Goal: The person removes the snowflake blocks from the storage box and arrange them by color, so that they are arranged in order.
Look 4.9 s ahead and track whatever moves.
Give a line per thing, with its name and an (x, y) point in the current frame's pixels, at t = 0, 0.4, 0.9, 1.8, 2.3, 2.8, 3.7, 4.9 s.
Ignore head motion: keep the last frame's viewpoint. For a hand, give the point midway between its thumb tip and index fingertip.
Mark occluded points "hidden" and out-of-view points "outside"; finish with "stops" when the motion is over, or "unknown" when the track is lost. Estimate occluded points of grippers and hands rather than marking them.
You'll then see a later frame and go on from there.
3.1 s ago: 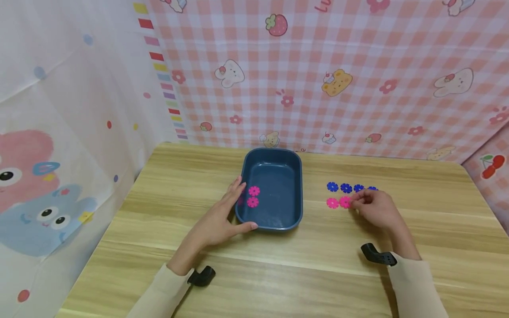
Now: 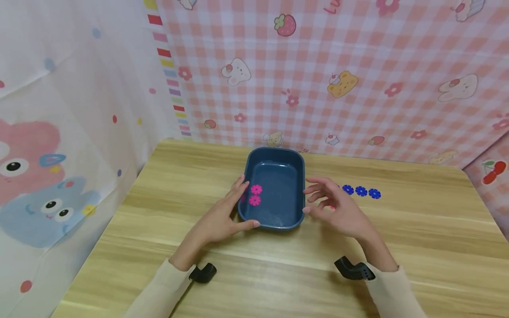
pink snowflake block: (256, 189) (256, 189) (256, 189) (256, 189) (256, 190) (256, 191) (261, 188) (274, 187)
right hand: (302, 192) (287, 193) (269, 184) (257, 177) (254, 185) (256, 188) (262, 185) (275, 185)

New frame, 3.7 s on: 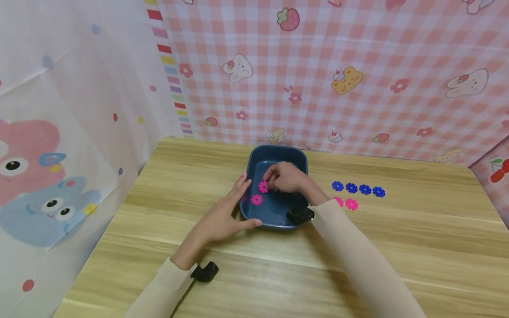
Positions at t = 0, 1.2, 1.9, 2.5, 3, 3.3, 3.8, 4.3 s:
pink snowflake block: (263, 186) (276, 186) (291, 184) (319, 180) (339, 181) (348, 186) (360, 192) (368, 200)
right hand: (264, 183) (278, 184) (291, 182) (317, 178) (338, 180) (346, 185) (358, 190) (366, 196)

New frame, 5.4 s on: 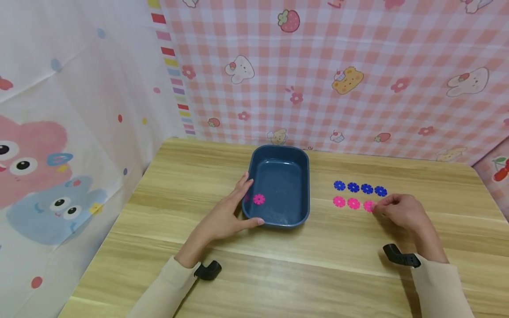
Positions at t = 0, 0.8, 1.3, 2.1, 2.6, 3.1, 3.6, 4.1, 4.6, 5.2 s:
right hand: (370, 207) (355, 191) (333, 189) (307, 189) (283, 189) (264, 190) (258, 192) (259, 196) (259, 198) (262, 194)

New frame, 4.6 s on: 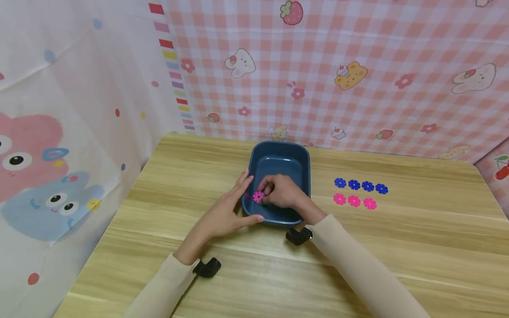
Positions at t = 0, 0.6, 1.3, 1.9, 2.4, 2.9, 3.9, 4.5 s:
pink snowflake block: (258, 196) (259, 196) (280, 191) (300, 191) (324, 189) (351, 188) (385, 204) (387, 205)
right hand: (258, 195) (262, 191) (281, 188) (301, 189) (324, 187) (350, 186) (384, 201) (384, 204)

